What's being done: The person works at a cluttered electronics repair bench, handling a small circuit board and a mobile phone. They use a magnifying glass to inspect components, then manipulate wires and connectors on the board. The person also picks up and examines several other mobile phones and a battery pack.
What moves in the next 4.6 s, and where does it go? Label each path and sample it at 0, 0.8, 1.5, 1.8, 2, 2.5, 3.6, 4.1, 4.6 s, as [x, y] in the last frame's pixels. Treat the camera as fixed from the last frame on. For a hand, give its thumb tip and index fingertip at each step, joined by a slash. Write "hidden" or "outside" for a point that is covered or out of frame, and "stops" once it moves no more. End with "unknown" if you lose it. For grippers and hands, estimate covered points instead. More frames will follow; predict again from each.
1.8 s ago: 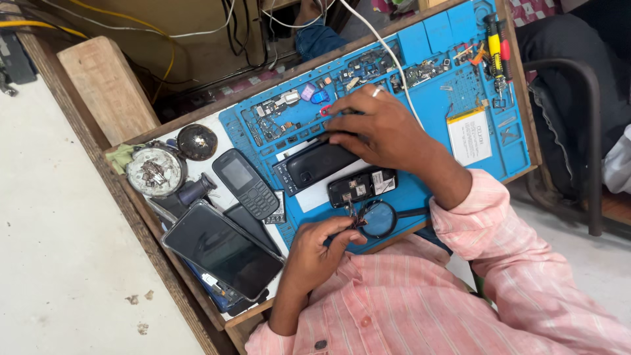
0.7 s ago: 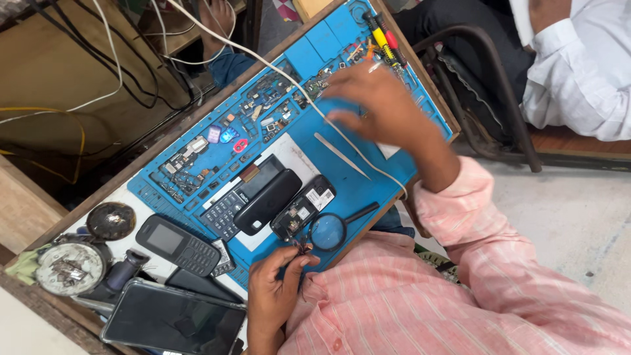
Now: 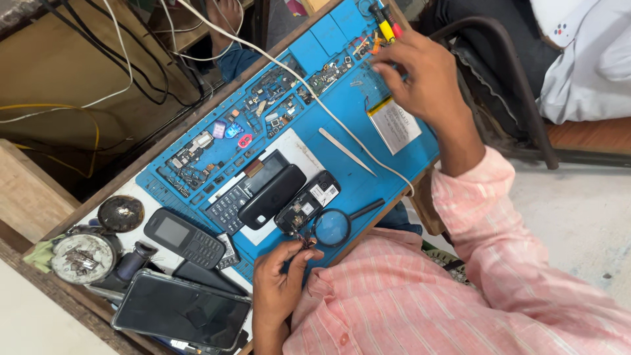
small circuit board with bundle of wires: [306, 240] [303, 240] [312, 228] [310, 229] [318, 238] [331, 239] [327, 230] [331, 215] [306, 196]
large black smartphone in clear case: [182, 311] [182, 311] [182, 311] [182, 311] [182, 311] [182, 311] [183, 330] [190, 339] outside
left hand: [307, 249]/[309, 245] [303, 249]/[303, 242] [309, 243]/[311, 235] [307, 248]/[309, 234] [317, 257]/[319, 245] [324, 253]/[326, 240] [326, 244]/[328, 232] [332, 229]/[335, 217] [310, 211]/[309, 191]
right hand: [376, 68]/[377, 61] [355, 115]/[353, 96] [323, 139]/[325, 137] [285, 135]/[287, 135] [218, 154]/[217, 149] [161, 300]/[128, 341] [199, 299]/[134, 333] [212, 312]/[143, 343] outside

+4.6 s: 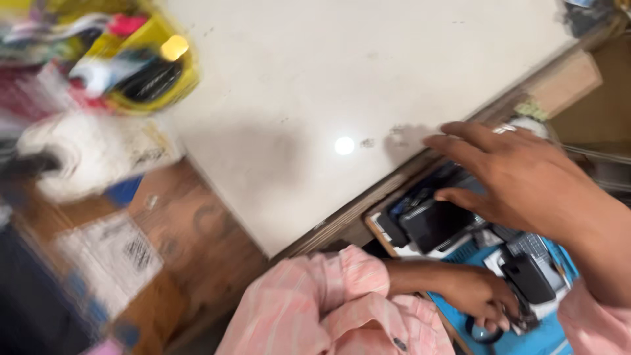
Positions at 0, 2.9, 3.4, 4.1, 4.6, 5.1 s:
small circuit board with bundle of wires: [517, 321] hidden hidden [539, 351] [535, 316] outside
right hand: [444, 196]/[435, 137] outside outside outside outside outside

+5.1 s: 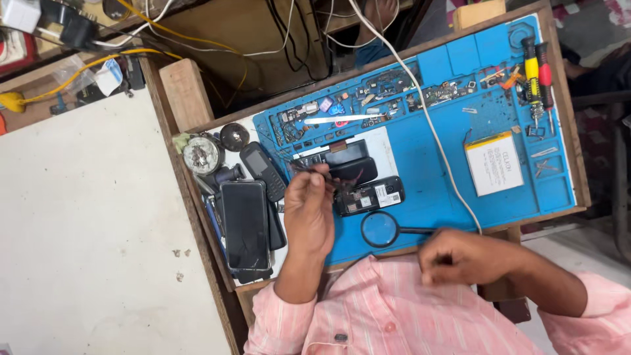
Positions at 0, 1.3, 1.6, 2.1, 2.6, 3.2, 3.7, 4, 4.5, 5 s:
small circuit board with bundle of wires: [330, 180] [369, 184] [384, 188] [362, 192] [363, 191] [360, 194] [360, 196] [358, 196] [349, 193] [357, 191]
red rubber band: hidden [380, 180] [372, 184] [374, 181] [377, 181] [371, 186] [369, 187] [401, 154] [358, 182] [368, 183]
left hand: [316, 181]/[317, 178] [351, 219]/[352, 211] [347, 203]/[348, 179] [353, 199]/[355, 191] [355, 202]/[360, 185] [349, 200]/[355, 199] [353, 206]/[352, 198] [352, 206]/[350, 198] [349, 195]/[349, 188] [357, 196]/[358, 186]
right hand: [429, 281]/[435, 282] [377, 189]/[380, 181] [371, 194]/[372, 186] [372, 192]/[375, 181] [375, 191]/[378, 181] [370, 196]/[372, 188] [371, 197]/[372, 189] [393, 166]/[398, 156] [360, 192]/[359, 187] [368, 188]/[371, 182]

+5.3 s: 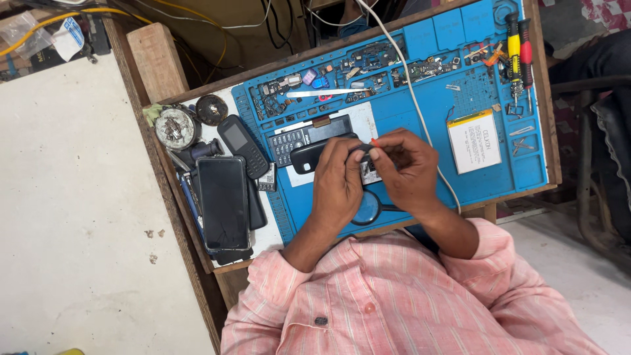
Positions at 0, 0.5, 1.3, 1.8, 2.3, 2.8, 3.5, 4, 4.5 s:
small circuit board with bundle of wires: [364, 151] [357, 150] [358, 147] [358, 146] [362, 159] [367, 170] [373, 159] [371, 152] [381, 159]
red rubber band: [374, 142] [369, 145] [370, 143] [370, 142] [361, 141] [368, 161] [380, 151] [394, 138] hidden
left hand: [362, 150]/[362, 145] [356, 154]/[365, 137] [361, 153]/[368, 133] [350, 153]/[362, 137] [354, 158]/[372, 157] [365, 170]/[381, 172] [365, 155]/[367, 179] [361, 153]/[363, 177] [370, 161]/[365, 169]
right hand: [373, 150]/[375, 143] [363, 155]/[365, 147] [360, 152]/[362, 145] [373, 155]/[368, 140] [371, 173]/[358, 143] [373, 169]/[369, 160] [377, 158]/[377, 150] [403, 139]/[394, 128] [377, 181]/[373, 143]

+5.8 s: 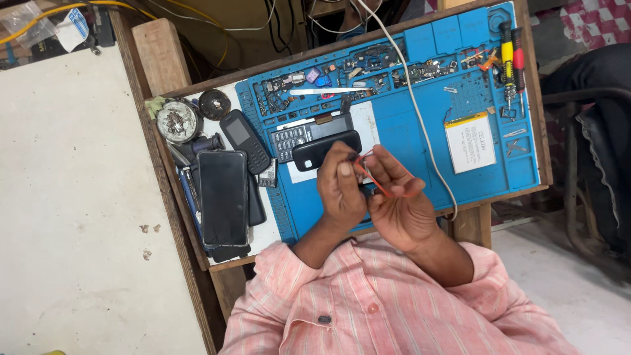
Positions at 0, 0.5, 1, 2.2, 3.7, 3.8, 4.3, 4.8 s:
small circuit board with bundle of wires: [358, 164] [367, 158] [372, 160] [377, 167] [369, 168] [369, 169] [367, 164] [372, 161]
red rubber band: [381, 184] [384, 178] [378, 166] [389, 165] [376, 165] [375, 166] [369, 160] [381, 159]
left hand: [349, 165]/[361, 165] [377, 185]/[368, 180] [375, 175]/[369, 174] [381, 167]/[378, 173] [381, 171]/[379, 160] [382, 170]/[379, 161] [377, 166]/[378, 156] [373, 164]/[380, 156]
right hand: [418, 181]/[378, 150] [382, 178]/[379, 169] [384, 178]/[381, 164] [396, 165]/[394, 156] [396, 164]/[397, 157] [395, 162]/[397, 156] [388, 176]/[388, 140] [387, 168]/[390, 158]

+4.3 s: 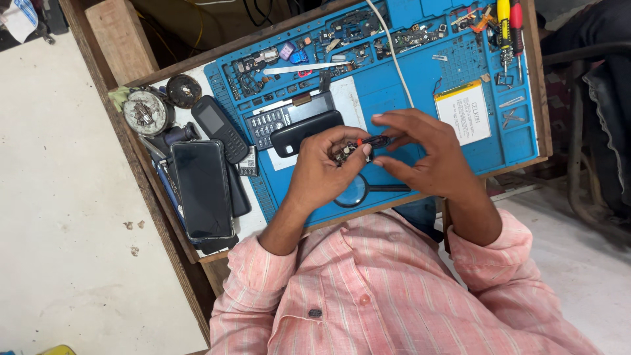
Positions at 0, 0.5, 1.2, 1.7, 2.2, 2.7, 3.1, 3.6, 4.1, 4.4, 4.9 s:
small circuit board with bundle of wires: [358, 147] [364, 144] [377, 119] [345, 135] [280, 131] [283, 127] [266, 125] [243, 125] [249, 136] [317, 164] [338, 161]
red rubber band: [360, 143] [373, 141] [384, 125] [350, 142] [283, 136] [289, 135] [273, 132] [251, 133] [256, 144] hidden hidden
black phone back cover: [307, 133] [307, 133] [307, 133] [307, 133] [307, 133] [307, 133] [307, 133] [315, 136] [377, 134] [409, 94] [425, 109]
left hand: [368, 149]/[369, 138] [364, 147]/[372, 138] [365, 157]/[364, 119] [353, 151]/[349, 130] [289, 142]/[286, 116] [296, 139]/[286, 106] [279, 133]/[264, 105] [259, 133]/[244, 112] [278, 136]/[258, 121] [335, 168]/[317, 153] [335, 171]/[337, 140]
right hand: [381, 159]/[380, 121] [379, 151]/[382, 139] [407, 124]/[397, 124] [377, 140]/[371, 140] [347, 71]/[342, 57] [352, 91]/[350, 66] [376, 158]/[369, 125] [346, 148]/[348, 124] [416, 136]/[415, 115] [433, 132]/[444, 79] [417, 136]/[424, 108]

